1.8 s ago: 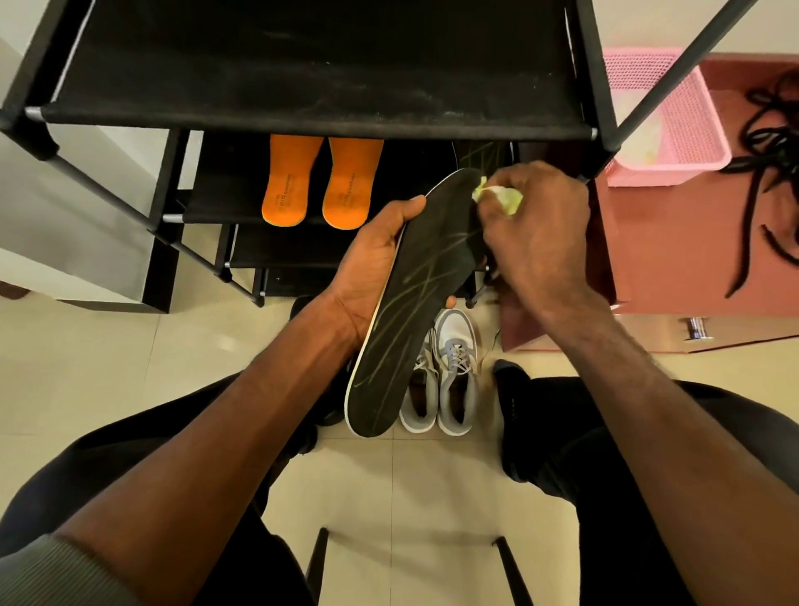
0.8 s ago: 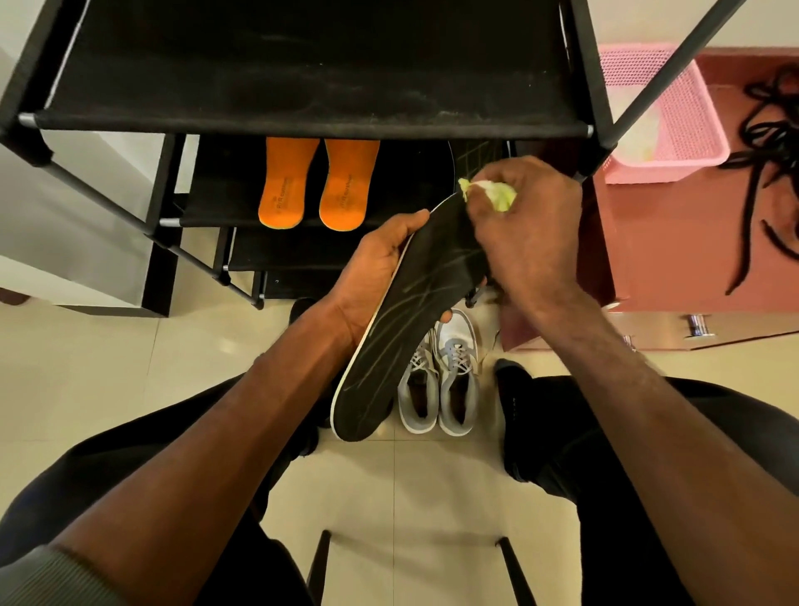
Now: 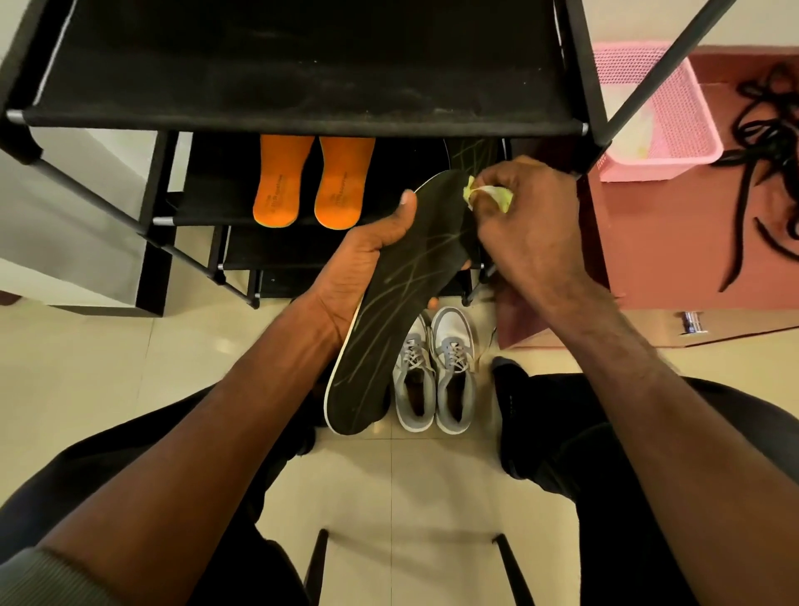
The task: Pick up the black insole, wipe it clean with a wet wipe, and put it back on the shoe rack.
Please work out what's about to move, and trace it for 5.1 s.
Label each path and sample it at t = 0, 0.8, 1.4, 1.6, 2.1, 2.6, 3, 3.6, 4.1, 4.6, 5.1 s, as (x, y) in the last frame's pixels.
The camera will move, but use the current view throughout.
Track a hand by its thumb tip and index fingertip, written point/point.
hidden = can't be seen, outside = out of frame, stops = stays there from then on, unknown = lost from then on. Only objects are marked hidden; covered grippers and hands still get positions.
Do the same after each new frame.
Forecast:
black insole: (399, 295) (397, 274) (398, 275) (408, 275) (403, 276) (398, 279) (378, 293) (391, 274) (390, 277) (395, 280) (388, 292)
crumpled yellow-green wet wipe: (492, 196) (479, 203) (439, 230) (479, 202) (462, 210) (443, 225) (404, 264) (427, 244) (421, 242) (443, 230) (428, 243)
left hand: (410, 204)/(451, 221) (394, 183)/(440, 196) (393, 183)/(445, 199) (402, 183)/(451, 201) (406, 187)/(458, 202) (400, 192)/(450, 203) (381, 189)/(420, 196) (386, 187)/(427, 192) (385, 197)/(435, 206) (394, 197)/(443, 207) (407, 198)/(456, 220)
right hand: (478, 192)/(470, 179) (460, 197)/(458, 184) (422, 222)/(412, 212) (459, 196)/(455, 182) (441, 202)/(435, 195) (420, 223)/(416, 217) (378, 263)/(372, 258) (408, 241)/(400, 235) (402, 240)/(394, 235) (423, 227)/(413, 222) (408, 237)/(398, 232)

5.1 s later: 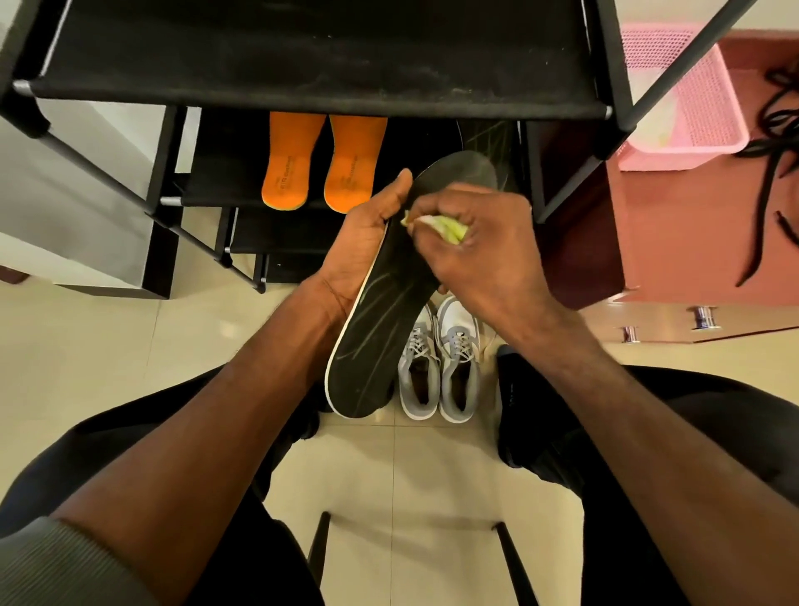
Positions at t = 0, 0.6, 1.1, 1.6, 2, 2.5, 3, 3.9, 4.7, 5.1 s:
black insole: (399, 277) (399, 270) (388, 260) (407, 269) (411, 273) (404, 265) (414, 262) (407, 272) (419, 282) (392, 271)
crumpled yellow-green wet wipe: (442, 227) (433, 241) (429, 240) (511, 180) (525, 174) (494, 194) (524, 187) (531, 175) (518, 181) (436, 239)
left hand: (422, 180)/(473, 203) (407, 180)/(457, 190) (403, 169)/(445, 179) (417, 190)/(463, 195) (413, 187)/(465, 199) (396, 177)/(439, 189) (394, 170)/(446, 180) (421, 198)/(466, 228) (422, 192)/(478, 216) (397, 183)/(443, 198)
right hand: (422, 221)/(411, 216) (414, 240)/(405, 234) (413, 238)/(405, 232) (490, 170)/(481, 162) (507, 162)/(499, 153) (475, 186)/(469, 175) (508, 175)/(499, 162) (510, 165)/(500, 160) (498, 169)/(490, 163) (419, 236)/(410, 230)

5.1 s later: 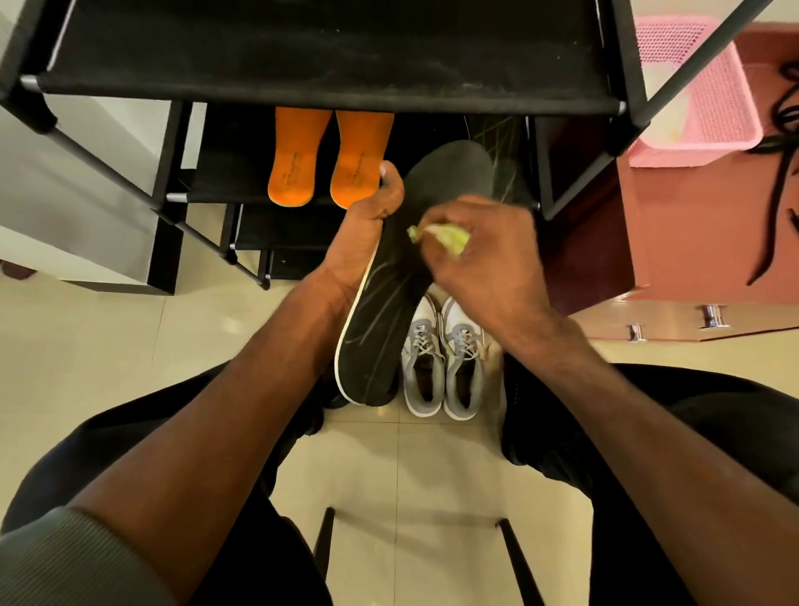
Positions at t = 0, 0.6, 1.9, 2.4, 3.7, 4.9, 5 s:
black insole: (401, 269) (422, 271) (436, 243) (441, 199) (433, 252) (435, 230) (438, 229)
crumpled yellow-green wet wipe: (446, 236) (468, 216) (460, 218) (426, 246) (451, 232) (473, 210) (483, 206)
left hand: (406, 179)/(454, 195) (413, 182)/(453, 211) (435, 172)/(422, 191) (408, 191)/(410, 206) (417, 203)/(440, 216) (407, 181)/(413, 186) (414, 183)/(418, 190)
right hand: (429, 233)/(419, 227) (446, 205)/(437, 200) (435, 209)/(432, 200) (396, 243)/(390, 238) (427, 233)/(419, 226) (453, 201)/(446, 194) (464, 200)/(455, 192)

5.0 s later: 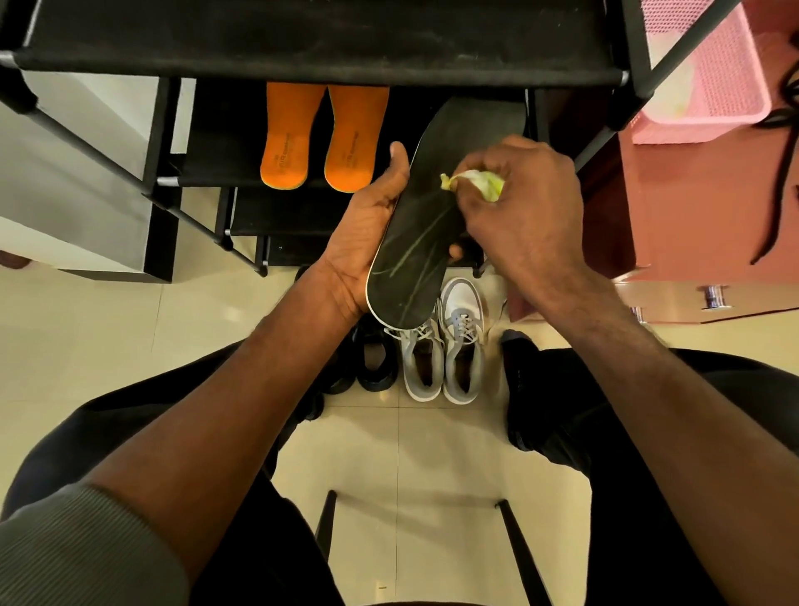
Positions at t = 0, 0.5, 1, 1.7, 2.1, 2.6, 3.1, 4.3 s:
black insole: (434, 210) (439, 220) (449, 215) (445, 218) (423, 205) (412, 200) (438, 216) (410, 200)
crumpled yellow-green wet wipe: (481, 184) (465, 183) (491, 171) (525, 156) (446, 213) (434, 223) (525, 164) (424, 226)
left hand: (408, 160)/(414, 170) (415, 177)/(429, 182) (419, 178)/(481, 213) (446, 186)/(475, 199) (413, 178)/(451, 193) (403, 166)/(437, 179) (423, 175)/(459, 196) (408, 163)/(440, 190)
right hand: (461, 178)/(452, 170) (442, 176)/(435, 169) (465, 159)/(460, 152) (505, 146)/(502, 135) (426, 210)/(418, 203) (408, 225)/(401, 217) (504, 155)/(499, 144) (396, 224)/(388, 220)

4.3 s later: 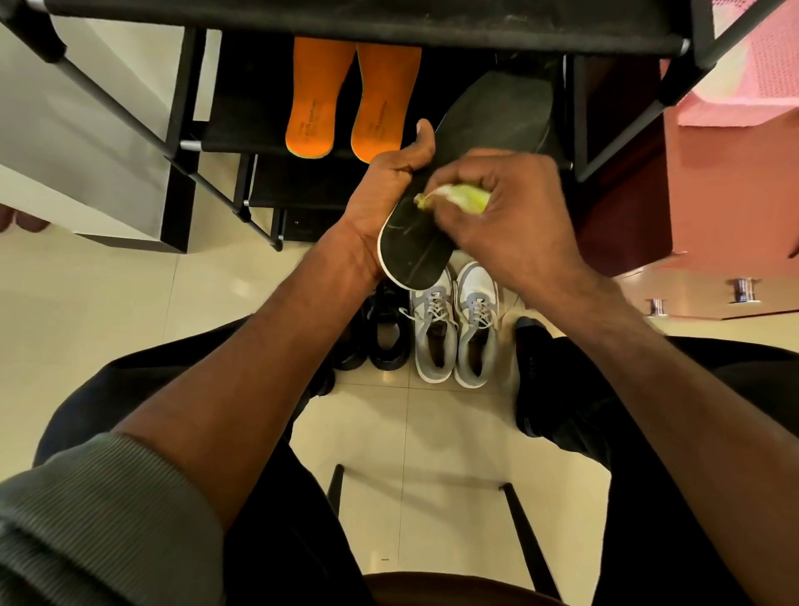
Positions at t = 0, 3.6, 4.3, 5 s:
black insole: (449, 169) (468, 176) (463, 191) (472, 195)
crumpled yellow-green wet wipe: (461, 197) (514, 155) (489, 173) (509, 159)
left hand: (448, 131)/(485, 157) (451, 141)/(491, 149) (453, 129)/(507, 152) (469, 137)/(530, 193)
right hand: (432, 194)/(423, 191) (490, 144)/(479, 132) (463, 171)/(452, 163) (476, 147)/(470, 138)

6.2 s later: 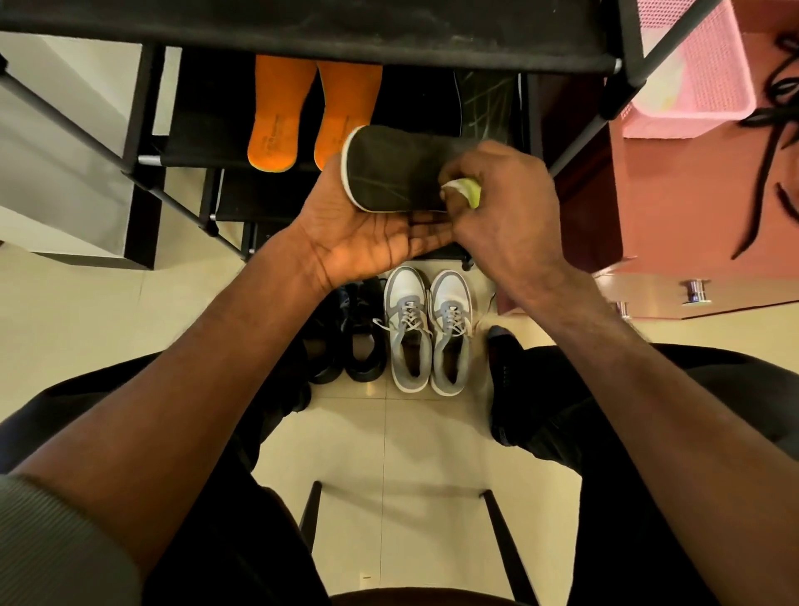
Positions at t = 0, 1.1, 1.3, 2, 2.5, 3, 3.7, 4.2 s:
black insole: (431, 172) (442, 157) (441, 152) (445, 148) (436, 156) (424, 162) (434, 150) (429, 148)
crumpled yellow-green wet wipe: (464, 190) (470, 174) (416, 204) (452, 177) (407, 211) (366, 244) (376, 220) (380, 222)
left hand: (398, 148)/(450, 177) (414, 160)/(449, 171) (409, 161)/(437, 169) (418, 156)/(455, 158) (407, 161)/(437, 173) (393, 158)/(423, 169) (404, 158)/(411, 181) (395, 153)/(419, 174)
right hand: (451, 190)/(441, 173) (457, 170)/(453, 157) (419, 207)/(404, 197) (453, 185)/(437, 169) (406, 219)/(393, 205) (388, 252)/(358, 236) (397, 221)/(370, 214) (405, 219)/(372, 213)

